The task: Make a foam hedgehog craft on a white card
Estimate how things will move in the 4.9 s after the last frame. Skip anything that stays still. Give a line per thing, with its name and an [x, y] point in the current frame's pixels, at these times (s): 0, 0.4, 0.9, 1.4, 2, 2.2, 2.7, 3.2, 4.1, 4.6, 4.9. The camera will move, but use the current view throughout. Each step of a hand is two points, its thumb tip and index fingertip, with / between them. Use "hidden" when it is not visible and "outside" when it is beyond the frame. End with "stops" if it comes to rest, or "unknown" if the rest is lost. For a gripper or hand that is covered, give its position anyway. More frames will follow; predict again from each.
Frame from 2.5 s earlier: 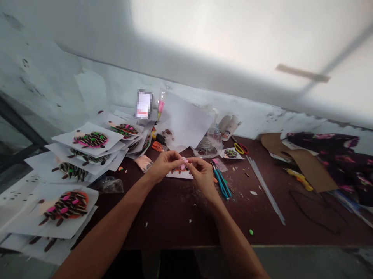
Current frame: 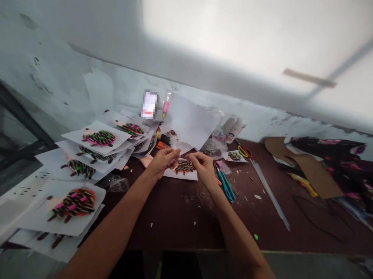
pink foam clay in a clear packet: [173, 163] [174, 166] [171, 162] [167, 154] [167, 154] [167, 154] [167, 154] [167, 154] [167, 154] [167, 154] [171, 164]
left hand: [185, 151]/[178, 157] [188, 155]/[185, 163] [181, 145]/[181, 152] [173, 141]/[173, 145] [174, 143]/[173, 145] [174, 143]/[173, 145] [174, 143]/[173, 145] [175, 143]/[173, 145] [174, 143]/[173, 144] [175, 143]/[173, 145] [186, 151]/[181, 155]

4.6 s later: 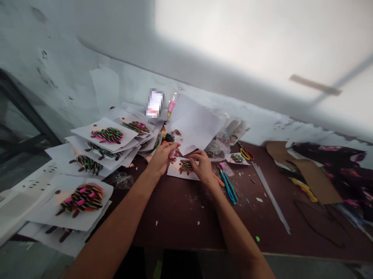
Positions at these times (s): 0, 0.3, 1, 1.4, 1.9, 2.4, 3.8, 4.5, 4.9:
pink foam clay in a clear packet: [173, 154] [177, 163] [177, 162] [178, 163] [180, 165] [180, 165] [173, 159] [173, 159] [174, 155]
left hand: [181, 143]/[179, 146] [192, 152]/[186, 156] [192, 153]/[183, 156] [191, 148]/[184, 157] [194, 154]/[189, 164] [193, 150]/[195, 163] [182, 143]/[185, 150] [183, 144]/[185, 150] [178, 143]/[181, 146]
right hand: [190, 158]/[187, 158] [191, 155]/[188, 158] [199, 154]/[198, 157] [196, 154]/[195, 157] [190, 158]/[192, 159] [192, 157]/[192, 156] [189, 161]/[186, 160] [188, 161]/[185, 161] [192, 157]/[188, 159]

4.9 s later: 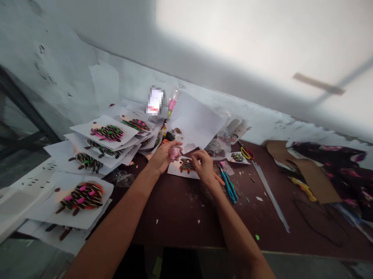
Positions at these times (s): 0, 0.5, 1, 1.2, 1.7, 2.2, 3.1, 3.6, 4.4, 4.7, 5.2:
pink foam clay in a clear packet: [174, 153] [183, 158] [184, 162] [186, 162] [189, 160] [190, 156] [186, 159] [187, 162] [184, 163] [183, 162] [180, 165]
left hand: [179, 142]/[182, 145] [191, 151]/[190, 153] [194, 154]/[186, 156] [192, 155]/[186, 156] [193, 159]/[189, 159] [190, 153]/[186, 149] [192, 153]/[187, 152] [193, 156]/[190, 153] [190, 160]/[189, 155] [186, 159]/[191, 154] [195, 152]/[192, 160]
right hand: [193, 156]/[189, 158] [189, 156]/[187, 161] [188, 160]/[190, 159] [190, 158]/[192, 160] [193, 156]/[191, 155] [197, 153]/[193, 155] [190, 157]/[187, 157] [191, 158]/[188, 159] [190, 161]/[189, 164] [202, 154]/[201, 151] [192, 155]/[190, 157]

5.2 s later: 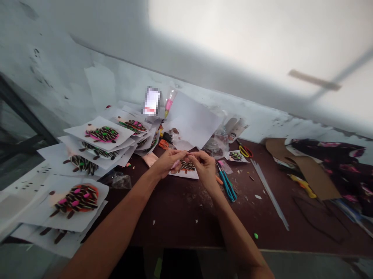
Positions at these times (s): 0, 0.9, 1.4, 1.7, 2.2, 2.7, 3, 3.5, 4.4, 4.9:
left hand: [191, 151]/[188, 160] [191, 159]/[190, 160] [192, 155]/[188, 167] [191, 151]/[197, 163] [189, 149]/[196, 161] [189, 154]/[192, 156] [190, 157]/[189, 157] [191, 156]/[188, 162] [187, 154]/[188, 151] [187, 154]/[186, 151]
right hand: [189, 155]/[187, 157] [184, 160]/[187, 153] [185, 159]/[188, 147] [187, 158]/[190, 146] [185, 161]/[191, 143] [187, 158]/[193, 154] [187, 158]/[186, 159] [188, 158]/[185, 159] [199, 159]/[196, 160] [192, 155]/[194, 165]

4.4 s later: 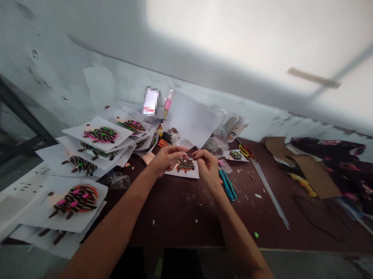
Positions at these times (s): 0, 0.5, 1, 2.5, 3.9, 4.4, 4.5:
pink foam clay in a clear packet: [172, 164] [170, 163] [172, 164] [173, 166] [167, 157] [170, 161] [171, 162]
left hand: [186, 153]/[188, 150] [186, 154]/[186, 150] [188, 155]/[187, 152] [191, 159]/[188, 162] [180, 147]/[177, 146] [185, 150]/[183, 150] [186, 152]/[185, 152]
right hand: [198, 158]/[195, 160] [191, 154]/[194, 164] [191, 156]/[190, 156] [189, 159]/[186, 164] [177, 174]/[176, 178] [195, 159]/[193, 164] [202, 160]/[198, 161]

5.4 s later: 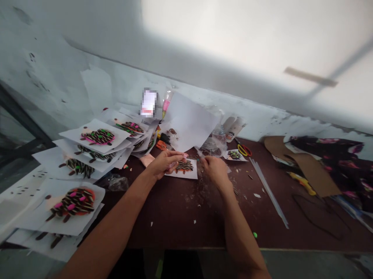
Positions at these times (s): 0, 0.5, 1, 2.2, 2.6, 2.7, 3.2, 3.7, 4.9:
pink foam clay in a clear packet: [172, 165] [174, 169] [175, 173] [174, 170] [173, 170] [172, 168] [168, 161] stops
left hand: [187, 158]/[187, 158] [185, 167]/[194, 162] [182, 171]/[198, 162] [182, 169]/[196, 160] [181, 168]/[195, 157] [181, 167]/[193, 155] [176, 150]/[177, 147] stops
right hand: [201, 159]/[201, 165] [182, 162]/[183, 159] [188, 157]/[190, 149] [185, 162]/[190, 146] [186, 160]/[191, 147] [188, 158]/[191, 155] [193, 159]/[190, 160] [190, 161]/[186, 162] [193, 162]/[188, 160]

